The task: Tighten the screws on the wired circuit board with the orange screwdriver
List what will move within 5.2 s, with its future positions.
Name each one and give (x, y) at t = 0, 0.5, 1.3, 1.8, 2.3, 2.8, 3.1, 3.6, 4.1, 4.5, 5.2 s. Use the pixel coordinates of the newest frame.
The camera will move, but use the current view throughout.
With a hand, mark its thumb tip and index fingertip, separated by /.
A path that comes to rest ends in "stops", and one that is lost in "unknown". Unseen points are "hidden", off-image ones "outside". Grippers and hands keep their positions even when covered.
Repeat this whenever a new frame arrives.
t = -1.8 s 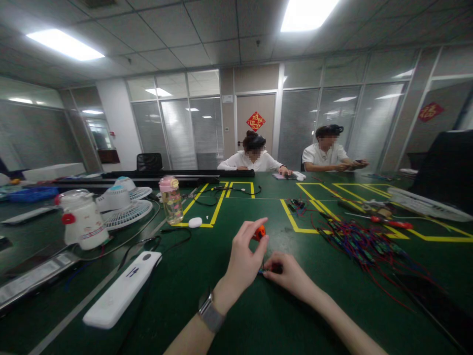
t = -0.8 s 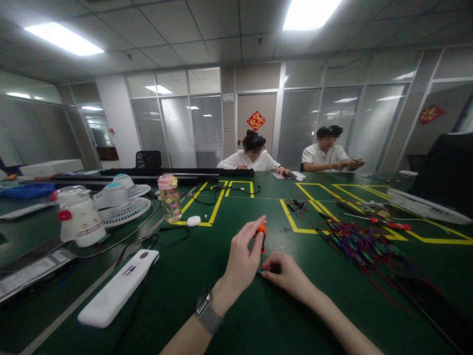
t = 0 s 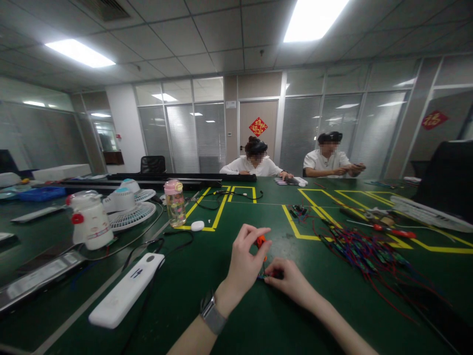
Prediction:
left hand: (267, 240)/(271, 228) (262, 236)/(269, 223) (263, 238)/(270, 222) (267, 239)/(271, 228) (264, 240)/(272, 227) (265, 239)/(273, 227) (264, 238)/(272, 225) (268, 242)/(272, 229) (264, 238)/(270, 223) (263, 237)/(271, 225) (259, 233)/(267, 221)

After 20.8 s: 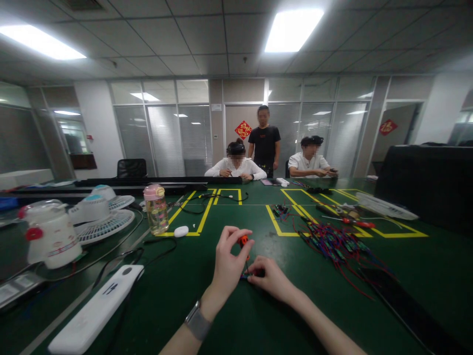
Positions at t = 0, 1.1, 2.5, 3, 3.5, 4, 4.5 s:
left hand: (249, 240)/(252, 232) (250, 242)/(255, 233) (243, 235)/(247, 226) stops

